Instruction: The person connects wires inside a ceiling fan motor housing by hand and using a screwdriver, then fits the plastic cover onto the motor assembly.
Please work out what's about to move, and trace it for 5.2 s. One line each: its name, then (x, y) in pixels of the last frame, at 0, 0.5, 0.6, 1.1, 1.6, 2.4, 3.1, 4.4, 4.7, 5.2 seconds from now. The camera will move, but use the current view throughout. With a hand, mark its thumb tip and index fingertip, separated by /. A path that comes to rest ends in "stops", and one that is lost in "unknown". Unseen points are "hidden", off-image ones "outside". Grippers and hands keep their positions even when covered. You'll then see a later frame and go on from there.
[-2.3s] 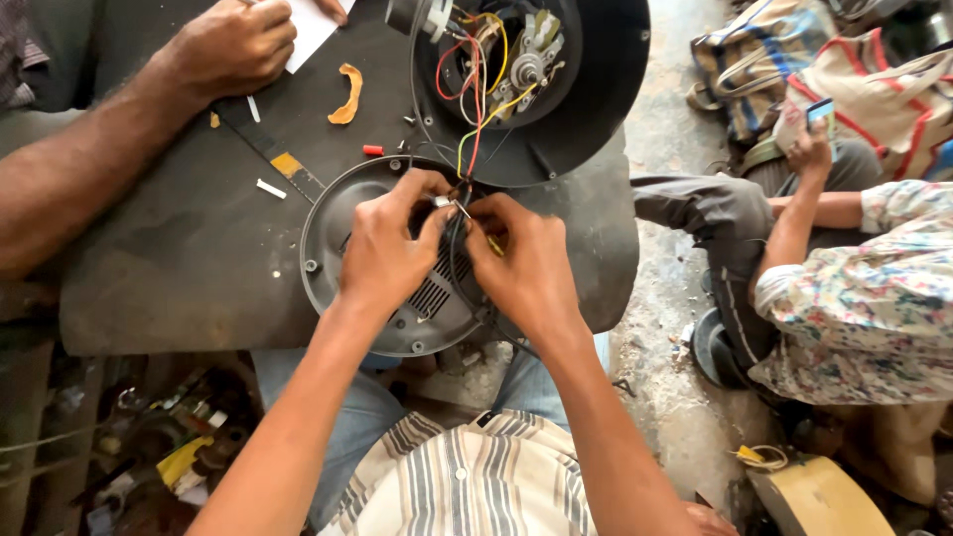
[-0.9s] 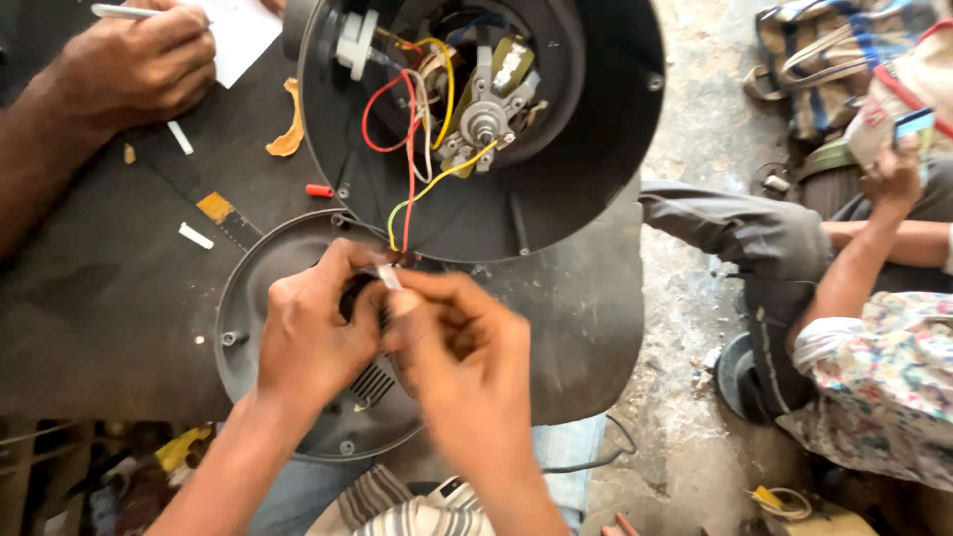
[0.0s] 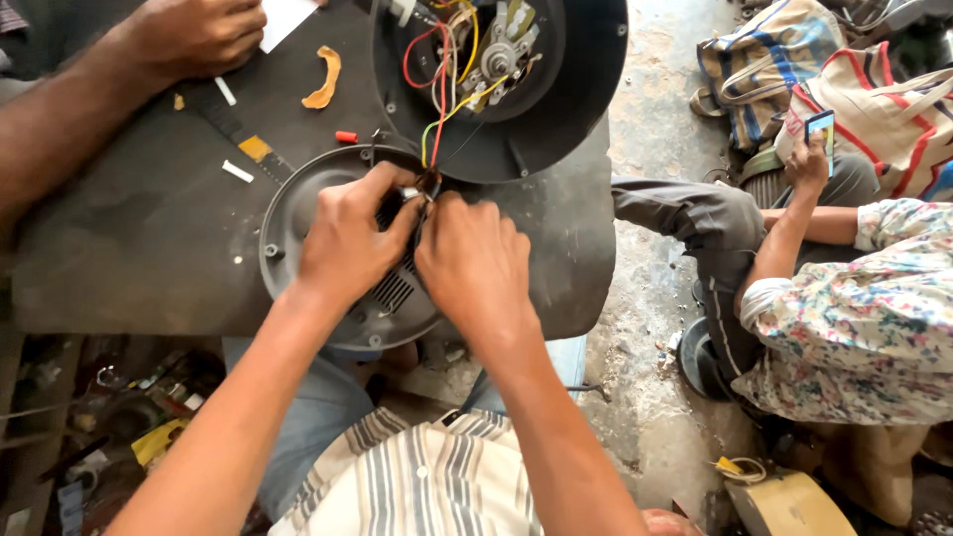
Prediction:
round grey vented plastic cover: (362, 249) (363, 248) (365, 248) (363, 245) (374, 248) (367, 244) (369, 243) (407, 269) (425, 268) (425, 271)
small yellow-handled screwdriver: hidden hidden hidden hidden (444, 158) (454, 219) (443, 232) (526, 221) (530, 208) (470, 267)
left hand: (420, 199)/(413, 177) (414, 191)/(407, 181) (414, 192)/(407, 182) (411, 193)/(406, 182) (419, 199)/(416, 183) (417, 193)/(413, 173) (411, 191)/(412, 174) (414, 197)/(420, 146) (420, 207)/(436, 166) (430, 220)/(439, 198)
right hand: (432, 214)/(449, 227) (423, 200)/(443, 226) (425, 200)/(437, 221) (433, 199)/(440, 223) (447, 163)/(436, 203) (437, 208)/(443, 194) (427, 216)/(433, 208) (492, 227)/(504, 196) (503, 223)/(506, 192) (452, 263)/(452, 231)

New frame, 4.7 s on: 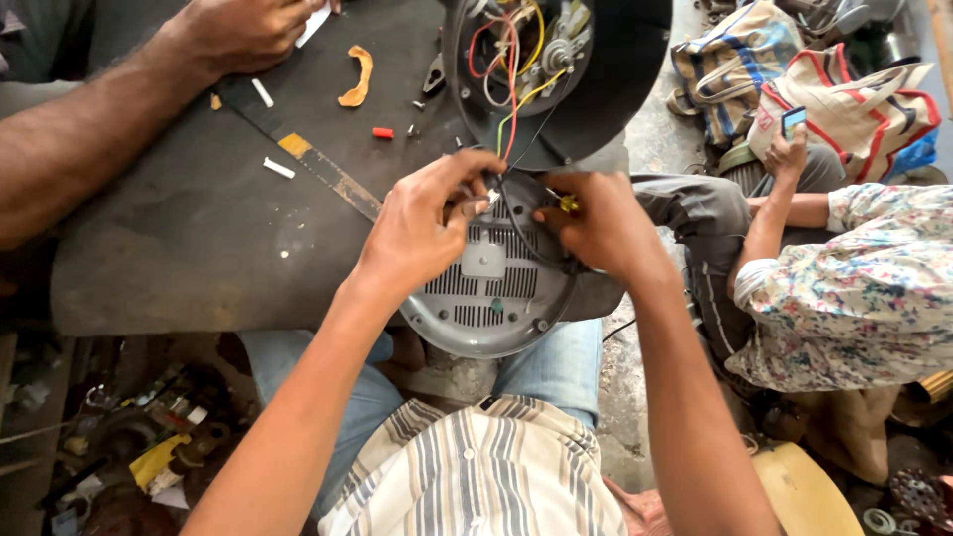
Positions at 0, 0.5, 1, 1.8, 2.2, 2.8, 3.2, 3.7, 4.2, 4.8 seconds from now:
small yellow-handled screwdriver: (566, 203) (525, 258) (515, 256) (507, 234) (519, 252) (511, 236) (587, 167) (670, 92) (622, 68) (644, 104)
black motor housing with coloured wires: (557, 57) (557, 57) (557, 57) (557, 57) (557, 57) (557, 57) (557, 57) (557, 57) (510, 63) (509, 26)
left hand: (475, 203)/(494, 164) (488, 215)/(497, 194) (486, 202)/(482, 190) (465, 202)/(489, 187) (484, 208)/(490, 192) (499, 178)/(493, 164) (497, 183)/(494, 175) (497, 202)/(497, 189) (502, 206)/(500, 197) (408, 207)/(411, 177)
right hand: (541, 217)/(542, 189) (507, 254)/(507, 225) (503, 252)/(502, 230) (503, 252)/(503, 226) (511, 240)/(505, 221) (510, 229)/(505, 213) (597, 174)/(598, 185) (618, 88)/(656, 79) (580, 64)/(602, 65) (607, 91)/(635, 98)

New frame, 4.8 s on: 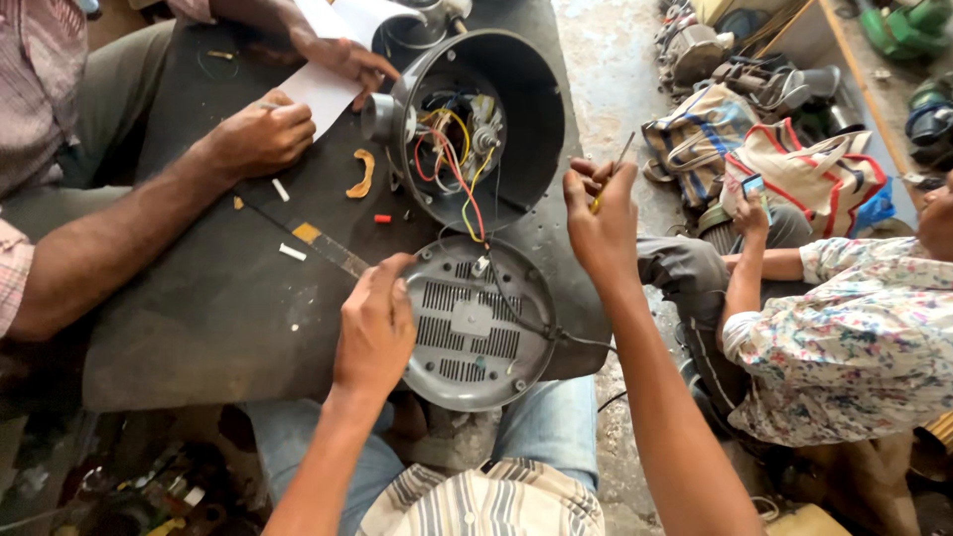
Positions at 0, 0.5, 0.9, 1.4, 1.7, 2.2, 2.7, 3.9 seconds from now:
round grey vented plastic cover: (472, 319) (504, 305) (537, 296) (523, 296) (524, 297) (518, 306) (526, 306) (539, 321)
small yellow-handled screwdriver: (606, 182) (602, 336) (659, 251) (543, 261) (531, 252) (520, 258) (538, 248) (549, 265)
left hand: (403, 283)/(405, 257) (421, 293)/(434, 271) (518, 368)/(510, 293) (521, 360)/(517, 324) (525, 359)/(516, 325) (508, 354)/(530, 307) (515, 351)/(533, 315) (511, 367)/(529, 320)
right hand: (572, 172)/(597, 176) (571, 324)/(577, 335) (649, 241)/(636, 257) (537, 276)/(531, 258) (529, 266)/(522, 248) (519, 275)/(536, 266) (524, 276)/(549, 273) (534, 272)/(539, 265)

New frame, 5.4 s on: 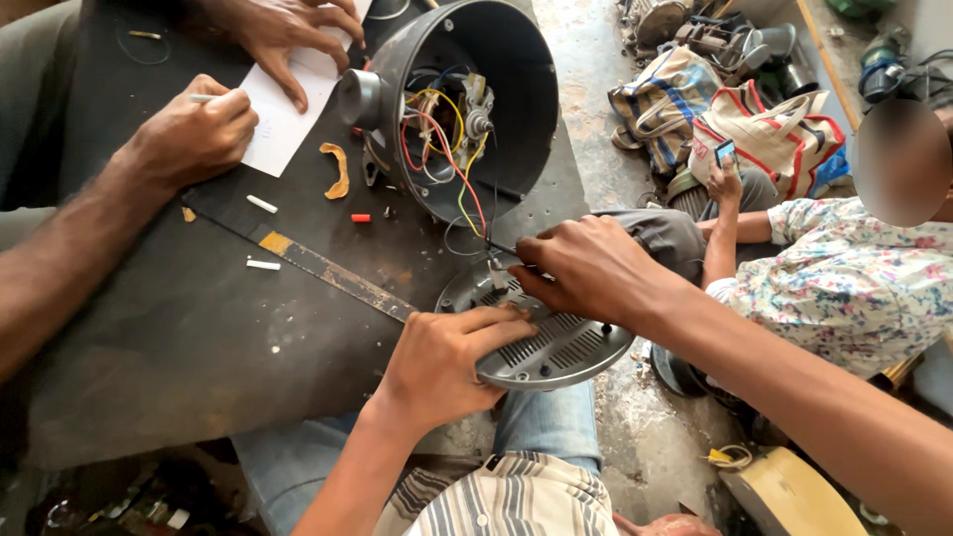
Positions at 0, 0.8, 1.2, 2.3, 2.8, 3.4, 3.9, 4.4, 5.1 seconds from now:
round grey vented plastic cover: (536, 322) (547, 322) (550, 316) (547, 217) (550, 289) (532, 303) (542, 319) (545, 308) (520, 306)
small yellow-handled screwdriver: (533, 270) (623, 227) (710, 298) (545, 321) (535, 328) hidden hidden (603, 257) (515, 258)
left hand: (508, 372)/(529, 329) (514, 375)/(532, 328) (517, 371)/(533, 325) (539, 225)/(500, 209) (519, 306)/(497, 275) (480, 360)/(486, 324) (473, 377)/(495, 342) (479, 360)/(494, 316) (470, 298)/(465, 262)
right hand: (514, 273)/(537, 268) (574, 233)/(604, 246) (687, 276)/(681, 276) (528, 309)/(535, 299) (515, 326)/(523, 308) (513, 343)/(516, 328) (547, 369)/(554, 351) (585, 256)/(585, 234) (514, 269)/(514, 259)

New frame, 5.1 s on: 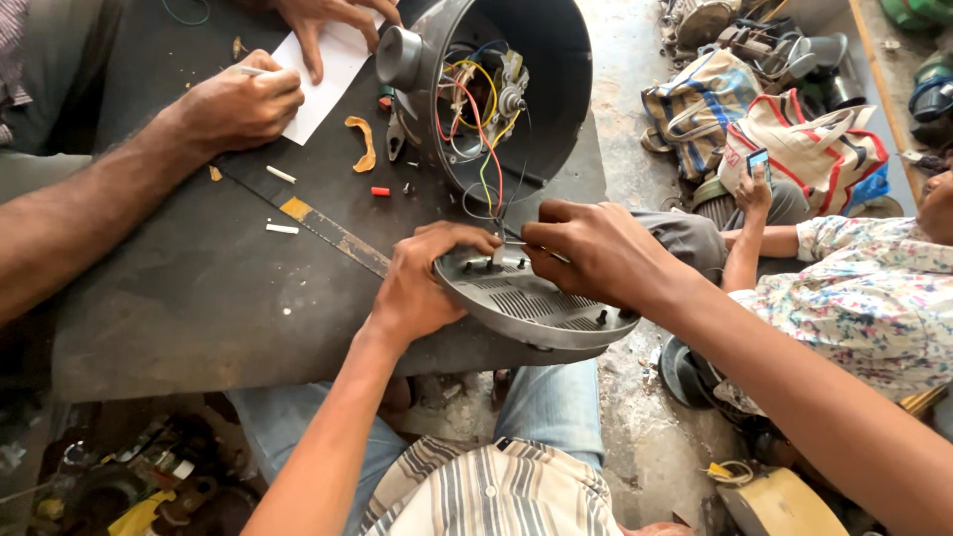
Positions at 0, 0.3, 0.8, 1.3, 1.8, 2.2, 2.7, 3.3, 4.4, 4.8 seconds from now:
round grey vented plastic cover: (536, 295) (537, 297) (530, 305) (533, 313) (534, 306) (533, 310) (532, 312) (532, 310) (539, 304) (534, 319)
small yellow-handled screwdriver: (536, 247) (535, 245) (531, 243) (542, 243) (539, 259) (524, 259) (525, 256) (542, 261) (655, 97) (546, 257)
left hand: (487, 282)/(486, 245) (484, 286)/(472, 265) (481, 286)/(473, 268) (482, 287)/(471, 270) (476, 299)/(472, 278) (479, 297)/(475, 272) (480, 296)/(478, 271) (483, 295)/(484, 273) (484, 299)/(472, 287) (478, 323)/(476, 301)
right hand: (534, 258)/(535, 248) (534, 253)/(526, 242) (543, 266)/(531, 249) (567, 253)/(554, 229) (520, 270)/(514, 261) (526, 270)/(522, 257) (533, 269)/(505, 255) (524, 266)/(512, 244) (633, 79)/(632, 70) (523, 265)/(527, 258)

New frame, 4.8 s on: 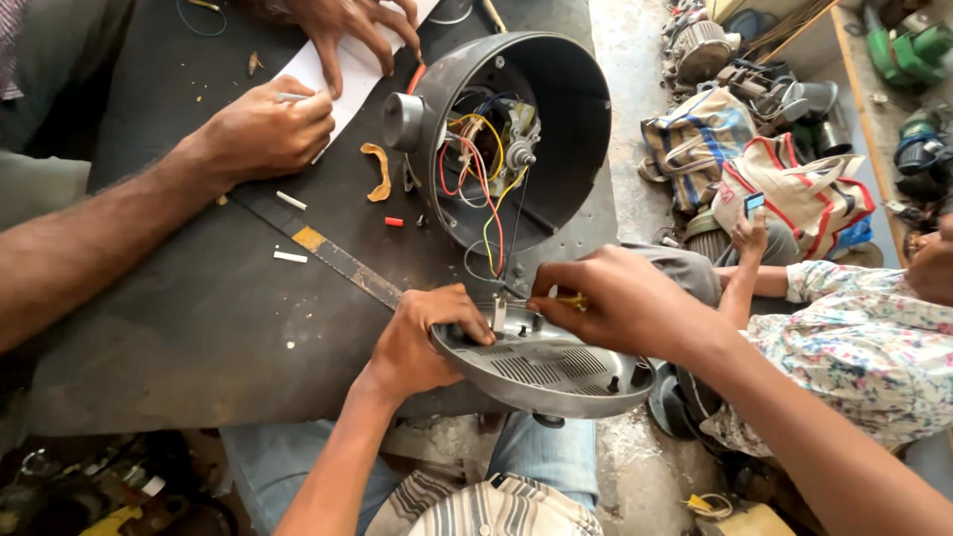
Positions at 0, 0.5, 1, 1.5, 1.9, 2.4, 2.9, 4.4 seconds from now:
round grey vented plastic cover: (542, 362) (541, 364) (544, 365) (541, 369) (539, 366) (538, 365) (527, 371) (454, 373)
small yellow-handled screwdriver: (560, 301) (545, 308) (548, 312) (551, 314) (551, 307) (618, 289) (631, 350) (584, 350)
left hand: (484, 360)/(484, 338) (481, 358)/(481, 337) (488, 353)/(488, 333) (488, 349)/(483, 333) (484, 342)/(479, 326) (478, 363)/(474, 339) (468, 358)/(477, 317) (372, 376)/(390, 319)
right hand: (536, 308)/(540, 299) (524, 315)/(535, 310) (532, 318)/(538, 315) (527, 311)/(541, 310) (561, 279)/(557, 271) (582, 292)/(588, 287) (607, 335)/(602, 330) (550, 350)/(555, 343)

